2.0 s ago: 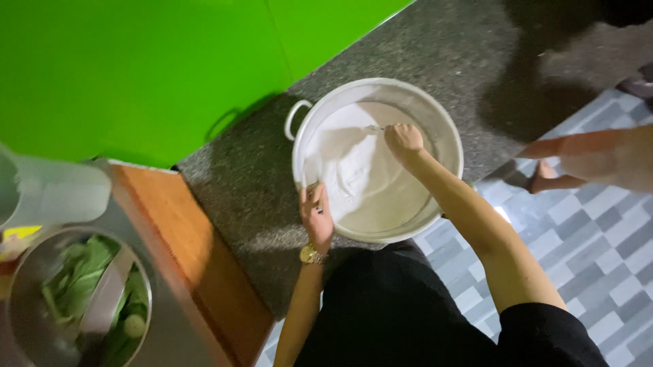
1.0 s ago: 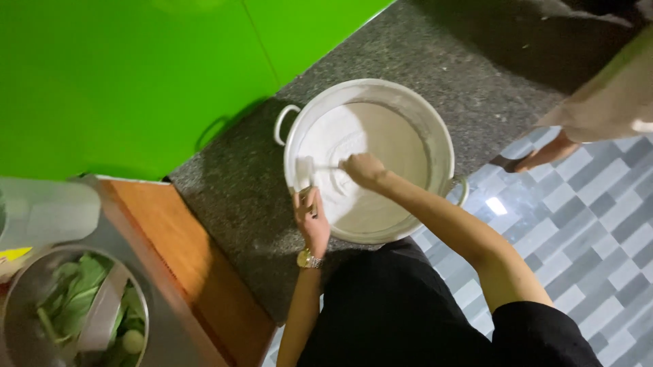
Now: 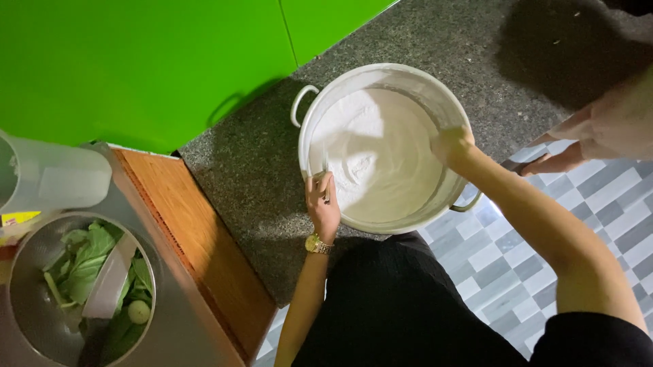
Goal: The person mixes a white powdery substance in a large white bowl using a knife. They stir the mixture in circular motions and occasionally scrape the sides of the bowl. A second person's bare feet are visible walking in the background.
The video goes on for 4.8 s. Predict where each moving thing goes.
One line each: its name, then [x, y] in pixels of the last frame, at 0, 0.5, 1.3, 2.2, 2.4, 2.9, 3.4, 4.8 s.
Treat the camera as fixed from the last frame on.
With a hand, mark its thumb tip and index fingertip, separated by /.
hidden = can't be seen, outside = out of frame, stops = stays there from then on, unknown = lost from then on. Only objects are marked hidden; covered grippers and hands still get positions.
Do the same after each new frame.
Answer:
thin batter-coated knife-like utensil: [433, 143] [382, 199] [387, 107] [518, 158] [505, 154] [474, 95] [445, 162] [437, 156]
flour-coated metal stirring utensil: [321, 171] [320, 171] [323, 169] [527, 84] [519, 83] [462, 94] [367, 143] [377, 134]
left hand: [332, 178]/[333, 175] [331, 177]/[332, 175] [334, 178]/[335, 173] [523, 83]/[550, 79] [517, 84]/[539, 80] [471, 107]/[481, 96] [373, 157]/[379, 142] [388, 128]/[392, 122]
right hand: [437, 147]/[443, 153] [391, 195]/[395, 197] [408, 119]/[407, 121] [529, 156]/[537, 169] [505, 153]/[515, 163] [484, 101]/[476, 90] [450, 166]/[452, 169] [462, 181]/[453, 172]

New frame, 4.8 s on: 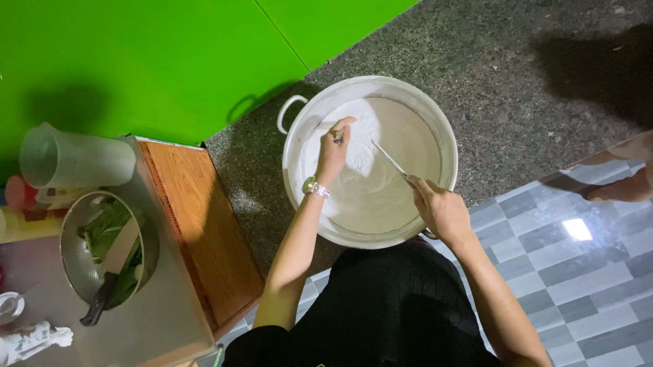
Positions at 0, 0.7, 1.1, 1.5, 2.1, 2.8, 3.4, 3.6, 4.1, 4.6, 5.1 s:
thin batter-coated knife-like utensil: [394, 163] [410, 152] [405, 152] [402, 156] [400, 157] [412, 143] [411, 142] [409, 141] [407, 144] stops
flour-coated metal stirring utensil: [336, 135] [372, 170] [349, 193] [328, 164] [324, 140] [366, 118] [393, 172] [379, 187] [334, 166] [328, 141] [320, 135]
left hand: [346, 129]/[354, 123] [377, 163]/[384, 167] [358, 191]/[359, 196] [333, 166]/[327, 181] [327, 137]/[334, 132] [366, 112]/[373, 107] [396, 164]/[399, 173] [380, 179]/[379, 186] [339, 172]/[332, 181] [332, 143]/[334, 150] [328, 135]/[332, 135]
right hand: [416, 193]/[411, 182] [426, 186]/[421, 173] [423, 188]/[419, 175] [422, 189]/[417, 177] [420, 190]/[415, 179] [429, 184]/[423, 166] [426, 182]/[424, 169] stops

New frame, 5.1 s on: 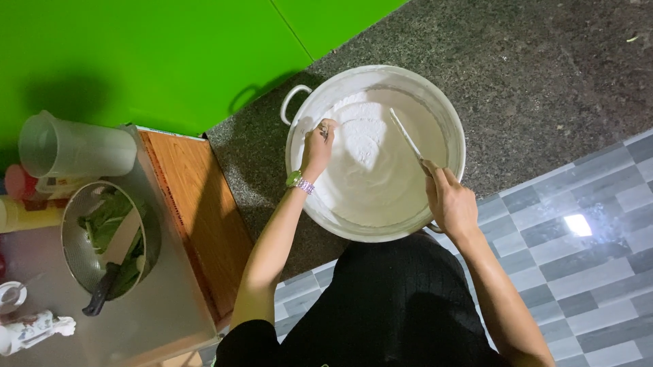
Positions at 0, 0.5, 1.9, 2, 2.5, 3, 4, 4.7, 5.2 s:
flour-coated metal stirring utensil: [323, 129] [318, 129] [345, 105] [347, 103] [367, 107] [397, 139] [386, 165] [384, 185] [342, 169]
left hand: [332, 129]/[336, 129] [320, 113]/[327, 131] [353, 91]/[354, 112] [355, 89]/[357, 113] [377, 91]/[374, 118] [404, 116]/[405, 144] [397, 150]/[385, 175] [389, 185]/[386, 196] [350, 172]/[350, 182]

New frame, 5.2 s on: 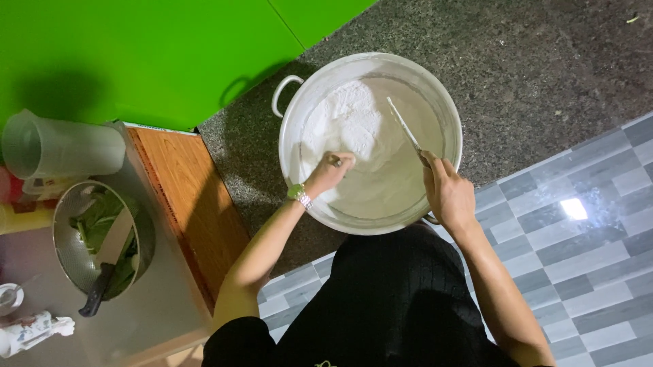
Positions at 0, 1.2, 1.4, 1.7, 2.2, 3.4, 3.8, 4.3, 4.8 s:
thin batter-coated knife-like utensil: [408, 131] [411, 132] [410, 131] [411, 131] [410, 132] [411, 130] [413, 128] [411, 134] [430, 135]
flour-coated metal stirring utensil: [338, 162] [349, 103] [359, 104] [375, 127] [354, 138] [364, 97] [378, 119] [351, 148] [345, 126]
left hand: [346, 165]/[346, 175] [360, 102]/[362, 110] [369, 102]/[372, 113] [378, 111]/[381, 122] [363, 122]/[362, 134] [373, 95]/[374, 107] [384, 104]/[382, 117] [353, 134]/[348, 144] [354, 121]/[355, 133]
right hand: [425, 170]/[423, 153] [428, 169]/[426, 153] [428, 170]/[426, 153] [427, 170]/[426, 153] [426, 170]/[424, 155] [427, 170]/[425, 156] [428, 169]/[429, 161] [428, 168]/[428, 171] [443, 174]/[441, 170]

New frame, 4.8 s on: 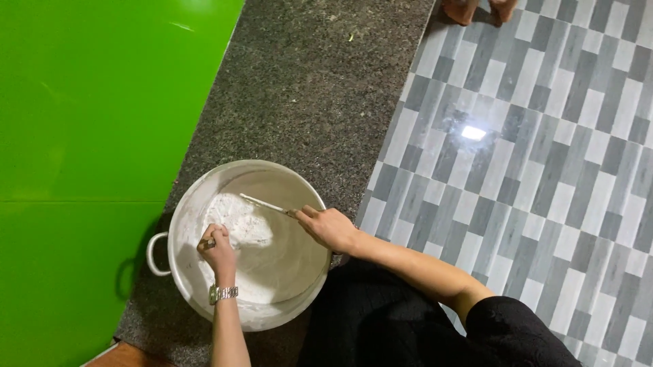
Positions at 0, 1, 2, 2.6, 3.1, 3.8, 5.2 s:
thin batter-coated knife-like utensil: [271, 206] [271, 206] [263, 208] stops
flour-coated metal stirring utensil: [216, 242] [226, 236] [217, 237] [230, 231] [225, 238] [241, 231] [222, 232]
left hand: [222, 233]/[229, 240] [236, 230]/[241, 237] [224, 231]/[229, 237] [229, 219]/[234, 225] [230, 231]/[235, 238] [242, 220]/[246, 227] [229, 227]/[235, 234]
right hand: [303, 223]/[300, 222] [300, 222]/[301, 222] [298, 225]/[299, 225] [289, 228]/[285, 220] stops

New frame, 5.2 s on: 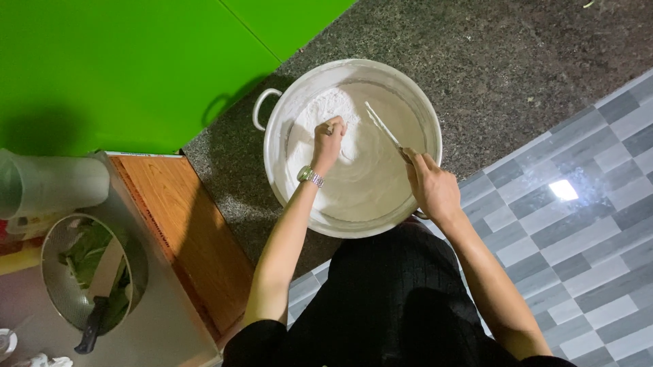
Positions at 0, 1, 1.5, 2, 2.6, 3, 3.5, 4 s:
flour-coated metal stirring utensil: [332, 128] [336, 124] [334, 137] [354, 137] [321, 124] [343, 127] [346, 147] [326, 124]
left hand: [340, 128]/[342, 138] [344, 123]/[347, 132] [343, 134]/[345, 143] [359, 128]/[361, 138] [329, 123]/[332, 132] [347, 117]/[349, 126] [354, 139]/[353, 149] [332, 121]/[333, 132]

